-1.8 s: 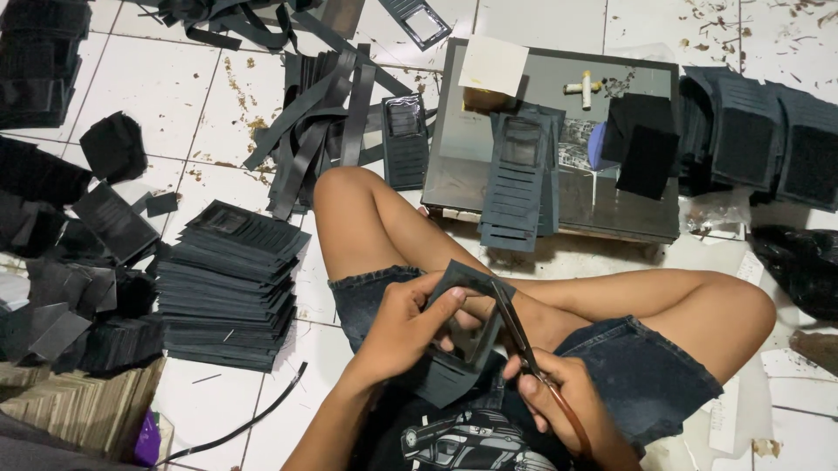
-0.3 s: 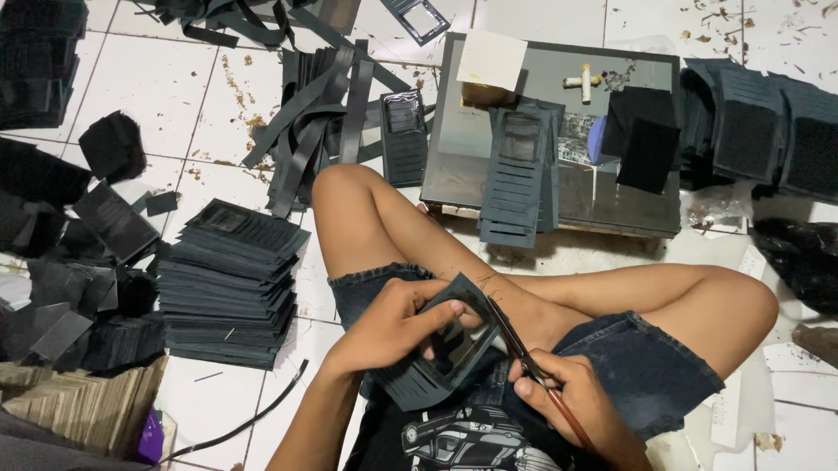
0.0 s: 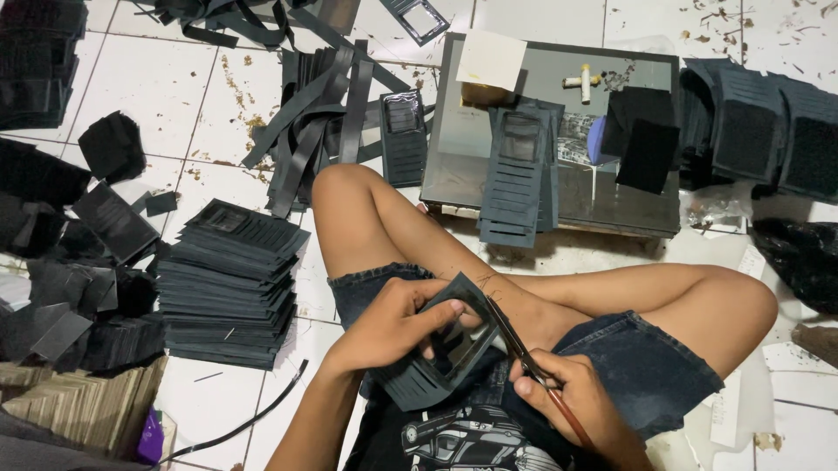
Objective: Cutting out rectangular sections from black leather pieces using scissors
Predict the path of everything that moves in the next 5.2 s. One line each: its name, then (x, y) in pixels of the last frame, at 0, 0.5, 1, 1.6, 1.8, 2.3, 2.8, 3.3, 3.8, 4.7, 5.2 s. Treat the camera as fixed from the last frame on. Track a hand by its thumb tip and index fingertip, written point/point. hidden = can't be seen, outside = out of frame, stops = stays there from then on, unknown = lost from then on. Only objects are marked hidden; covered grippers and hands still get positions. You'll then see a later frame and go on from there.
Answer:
scissors with reddish-brown handles: (529, 362) (530, 364) (547, 348) (551, 337) (550, 330) (556, 323) (540, 360) (542, 351) stops
black slotted leather panel with clear window: (440, 347) (440, 347) (445, 342) (466, 344) (475, 342) (471, 318) (457, 326) (446, 350) (442, 357) (443, 366) (439, 365)
left hand: (459, 308)/(470, 320) (458, 308)/(472, 314) (455, 301)/(472, 310) (476, 308)/(488, 286) (482, 307)/(468, 247) (480, 306)/(498, 275) (450, 281)/(479, 279) (454, 303)/(481, 309) (452, 312)/(478, 320) (454, 326)/(481, 340) (459, 320)/(481, 335)
right hand: (519, 385)/(518, 389) (517, 383)/(516, 390) (539, 356)/(516, 348) (537, 342)/(527, 360) (533, 334)/(527, 345) (543, 325)/(523, 317) (516, 370)/(517, 352) (530, 361)/(543, 345) (528, 363)/(536, 350) (538, 354)/(547, 341) (538, 352)/(544, 335)

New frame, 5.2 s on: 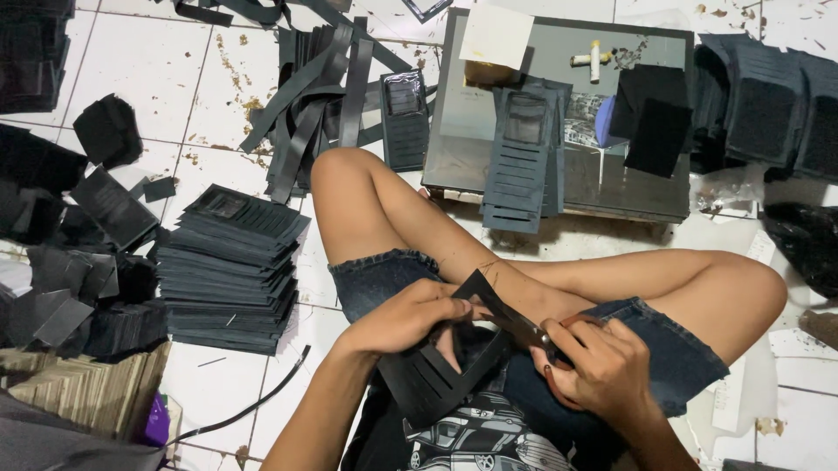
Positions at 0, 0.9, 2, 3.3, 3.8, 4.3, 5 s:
left hand: (461, 309)/(484, 324) (457, 307)/(478, 324) (455, 306)/(477, 320) (457, 291)/(481, 299) (460, 296)/(483, 302) (459, 298)/(484, 302) (459, 305)/(477, 322)

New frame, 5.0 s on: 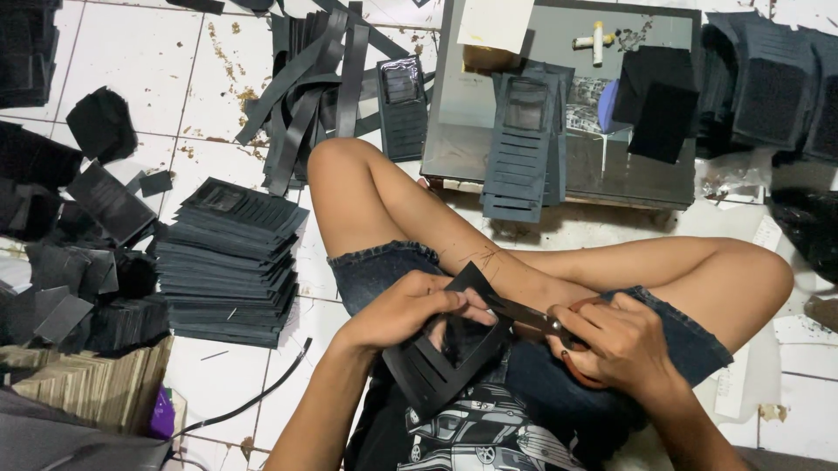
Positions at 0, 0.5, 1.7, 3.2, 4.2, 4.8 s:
left hand: (458, 298)/(476, 314) (459, 296)/(485, 311) (459, 287)/(481, 302) (459, 285)/(480, 296) (461, 284)/(484, 302) (463, 285)/(484, 303)
right hand: (557, 328)/(556, 310) (555, 331)/(553, 317) (535, 329)/(544, 314) (536, 334)/(534, 323) (539, 323)/(547, 311) (537, 324)/(541, 312)

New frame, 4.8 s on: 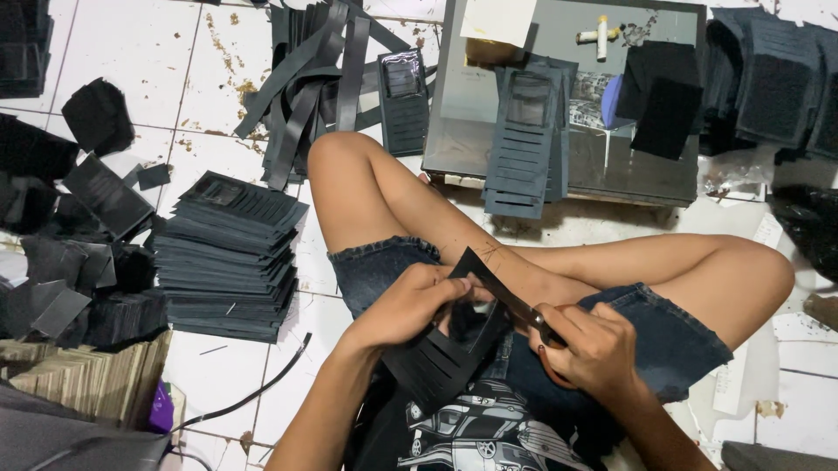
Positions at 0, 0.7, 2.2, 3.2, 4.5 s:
scissors with reddish-brown handles: (540, 322) (541, 322) (564, 281) (603, 256) (606, 265)
black slotted leather panel with clear window: (448, 338) (449, 335) (505, 285) (515, 150) (515, 150)
black slotted leather panel with clear window: (403, 102) (403, 102) (403, 102) (403, 102) (386, 56)
left hand: (463, 284)/(484, 302) (461, 283)/(486, 296) (528, 327)/(499, 249) (472, 129)/(459, 128) (381, 100)/(374, 85)
right hand: (537, 324)/(541, 311) (533, 327)/(540, 323) (542, 279)/(540, 317) (593, 259)/(573, 261) (601, 265)/(590, 266)

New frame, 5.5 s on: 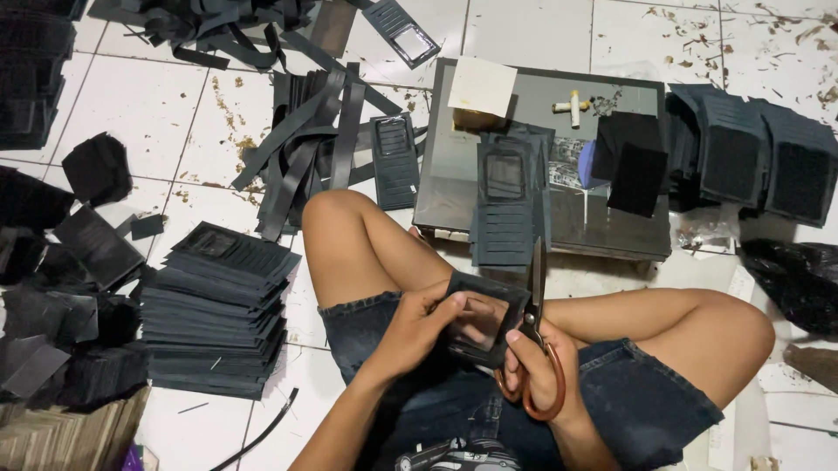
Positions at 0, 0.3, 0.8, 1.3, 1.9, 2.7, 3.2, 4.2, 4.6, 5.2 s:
scissors with reddish-brown handles: (532, 324) (548, 350) (533, 375) (534, 383) (534, 386) (531, 385) (544, 354) (535, 379) stops
black slotted leather panel with clear window: (474, 321) (467, 328) (467, 342) (461, 350) (456, 357) (459, 360) (470, 368) (462, 344) (447, 369) (438, 392)
left hand: (461, 299)/(482, 303) (453, 288)/(478, 294) (461, 308)/(479, 316) (455, 309)/(476, 319) (459, 316)/(482, 320) (458, 316)/(481, 325) (479, 328)/(493, 335) (440, 304)/(471, 308) (446, 312)/(471, 330) (443, 326)/(465, 355)
right hand: (516, 336)/(509, 342) (526, 355)/(526, 336) (519, 392)/(512, 389) (526, 402)/(517, 400) (531, 400)/(513, 405) (519, 398)/(513, 406) (528, 360)/(528, 384) (522, 401)/(513, 388) (517, 385)/(530, 372) (525, 387)/(535, 370)

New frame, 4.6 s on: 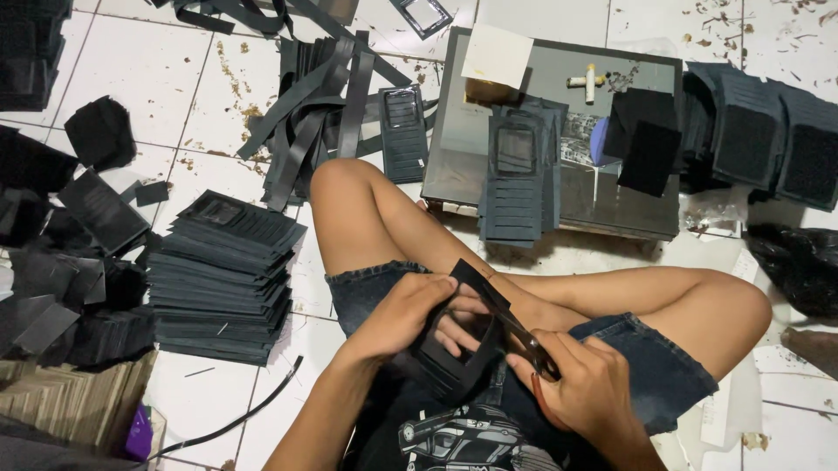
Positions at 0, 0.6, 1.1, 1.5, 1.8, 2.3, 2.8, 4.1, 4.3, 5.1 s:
black slotted leather panel with clear window: (450, 338) (441, 360) (420, 368) (418, 369) (418, 368) (417, 368) (420, 364) (425, 364) (427, 362) (431, 359)
left hand: (451, 283)/(475, 302) (447, 297)/(468, 327) (449, 310)/(457, 349) (450, 311)/(459, 352) (452, 310)/(459, 350) (449, 309)/(455, 351) (446, 306)/(455, 341) (444, 302)/(458, 334) (442, 300)/(455, 328) (449, 296)/(463, 324)

